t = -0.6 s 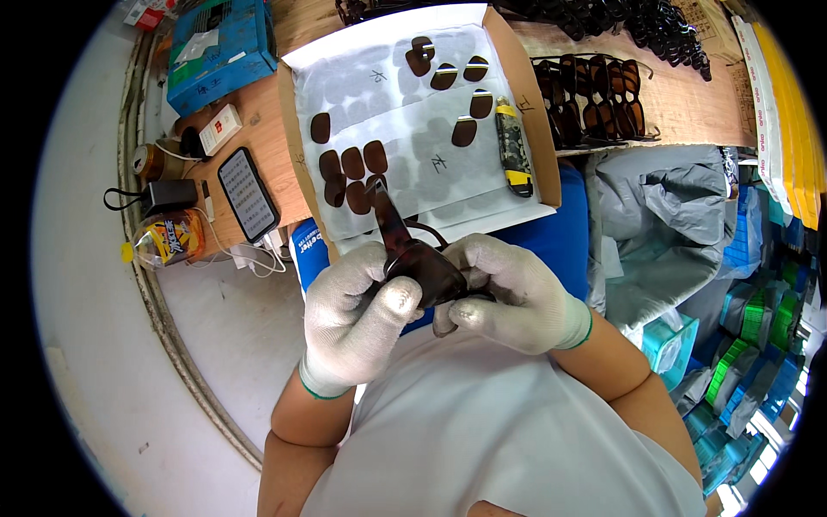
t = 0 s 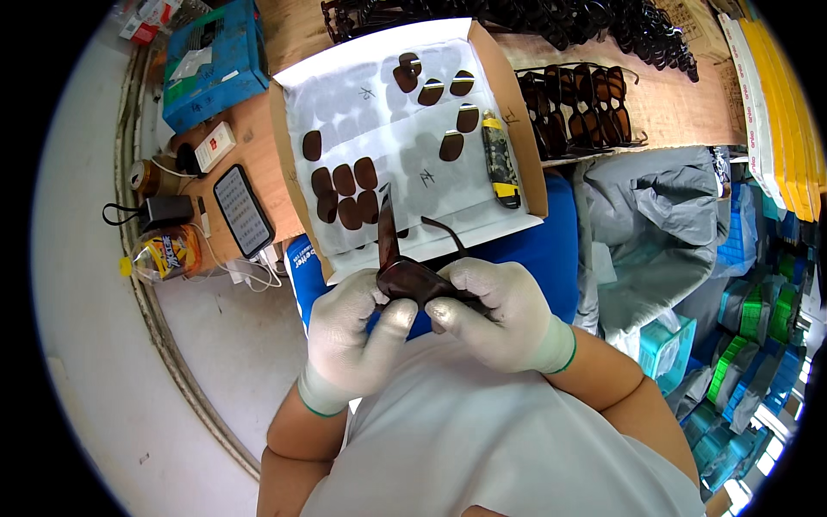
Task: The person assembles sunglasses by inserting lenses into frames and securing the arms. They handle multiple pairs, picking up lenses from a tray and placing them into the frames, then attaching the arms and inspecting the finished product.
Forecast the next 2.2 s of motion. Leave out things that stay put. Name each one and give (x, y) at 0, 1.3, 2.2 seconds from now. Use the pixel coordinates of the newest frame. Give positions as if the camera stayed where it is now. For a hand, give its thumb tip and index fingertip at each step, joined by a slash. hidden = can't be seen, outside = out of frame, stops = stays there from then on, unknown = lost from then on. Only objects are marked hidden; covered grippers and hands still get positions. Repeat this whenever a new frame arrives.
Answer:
dark tortoiseshell sunglasses: (421, 283) (417, 292) (418, 311)
left hand: (412, 302)/(414, 292) (421, 324)/(418, 293) (430, 336)/(417, 309)
right hand: (438, 309)/(440, 304) (454, 308)/(446, 265) (469, 304)/(452, 295)

